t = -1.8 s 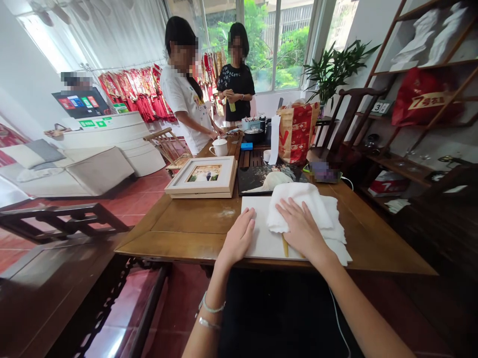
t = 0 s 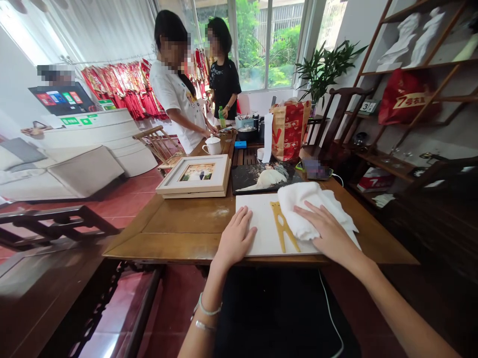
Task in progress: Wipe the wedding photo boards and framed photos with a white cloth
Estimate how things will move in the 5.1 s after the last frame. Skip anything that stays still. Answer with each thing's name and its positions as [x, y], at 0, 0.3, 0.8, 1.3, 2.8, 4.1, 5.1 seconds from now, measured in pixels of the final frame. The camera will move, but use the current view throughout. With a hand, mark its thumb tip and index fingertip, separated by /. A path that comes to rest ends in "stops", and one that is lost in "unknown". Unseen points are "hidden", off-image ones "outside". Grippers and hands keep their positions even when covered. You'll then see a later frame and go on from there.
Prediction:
white cloth: [315, 213] [332, 247] [309, 194] [340, 253] [283, 195] [296, 253] [290, 261]
right hand: [320, 237]/[292, 212] [345, 278]/[308, 247] [311, 213]/[291, 192] [360, 287]/[312, 249] [277, 208]/[264, 193] [308, 294]/[262, 254] [299, 307]/[257, 256]

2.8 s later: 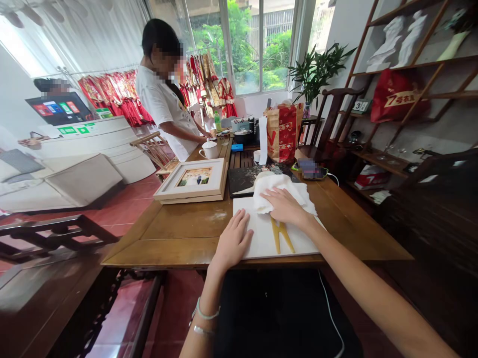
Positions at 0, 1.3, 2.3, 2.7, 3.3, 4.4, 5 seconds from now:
white cloth: [279, 197] [292, 254] [286, 262] [318, 222] [254, 199] [319, 216] [318, 224]
right hand: [274, 209]/[261, 195] [305, 294]/[259, 256] [296, 307]/[254, 258] [305, 236]/[289, 213] [249, 213]/[236, 208] [322, 237]/[296, 216] [329, 249]/[295, 226]

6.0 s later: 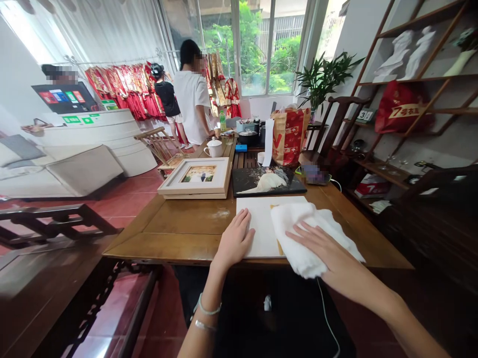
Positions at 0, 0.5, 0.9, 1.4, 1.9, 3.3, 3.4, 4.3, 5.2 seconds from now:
white cloth: [312, 237] [297, 200] [281, 216] [293, 216] [282, 233] [261, 201] [273, 203] [325, 246] [323, 238]
left hand: [252, 229]/[251, 214] [252, 229]/[253, 214] [252, 229]/[252, 214] [252, 229]/[252, 214] [246, 219]/[250, 212] [251, 227]/[255, 217] stops
right hand: [325, 265]/[286, 234] [294, 215]/[277, 198] [288, 242]/[261, 220] [295, 236]/[273, 212] [271, 256]/[253, 228] [259, 213]/[245, 208] [272, 216]/[256, 207] [332, 276]/[304, 242] [325, 267]/[296, 235]

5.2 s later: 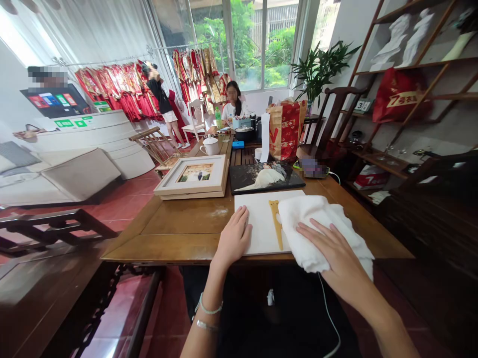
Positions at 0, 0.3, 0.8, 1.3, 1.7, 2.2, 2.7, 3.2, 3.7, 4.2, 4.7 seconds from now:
white cloth: [323, 232] [327, 233] [302, 199] [316, 239] [314, 218] [296, 208] [298, 224] [270, 200] [282, 231] [294, 213] [286, 252]
right hand: [325, 261]/[295, 230] [325, 260]/[301, 229] [290, 208]/[277, 193] [315, 270]/[283, 230] [319, 240]/[289, 213] [284, 222]/[269, 203] [304, 245]/[278, 226] [264, 214]/[249, 201] [289, 261]/[255, 232] [301, 236]/[275, 215] [301, 287]/[256, 258]

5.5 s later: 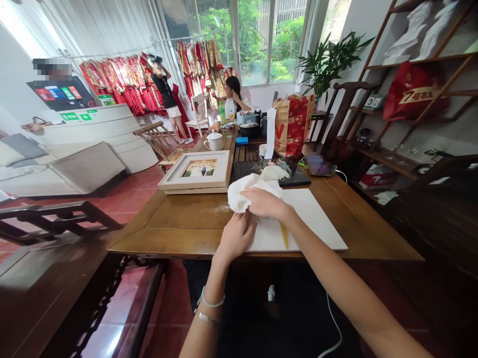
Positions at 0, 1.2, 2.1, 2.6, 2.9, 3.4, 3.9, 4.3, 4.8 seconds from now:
white cloth: [254, 193] [323, 239] [329, 249] [311, 193] [307, 220] [312, 202] [286, 195] [299, 239] [298, 199]
right hand: [252, 204]/[243, 205] [325, 260]/[303, 234] [338, 279]/[301, 240] [298, 200]/[288, 184] [313, 245]/[280, 217] [305, 217]/[289, 197] [278, 207]/[265, 192] [312, 272]/[269, 236] [289, 212]/[276, 193]

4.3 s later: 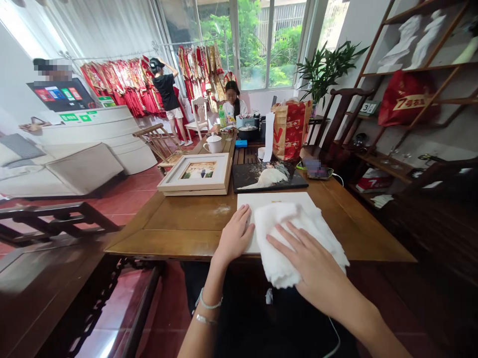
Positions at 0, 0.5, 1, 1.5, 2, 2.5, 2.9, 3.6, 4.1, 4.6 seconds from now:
white cloth: [296, 241] [295, 201] [296, 250] [295, 215] [286, 235] [271, 196] [256, 197] [261, 198] [272, 205] [303, 201]
right hand: [309, 273]/[267, 238] [286, 214]/[274, 195] [314, 282]/[265, 248] [287, 235]/[269, 211] [312, 259]/[275, 238] [272, 208]/[260, 202] [253, 208]/[243, 204] [255, 208]/[245, 205] [284, 223]/[262, 208] [305, 216]/[289, 201]

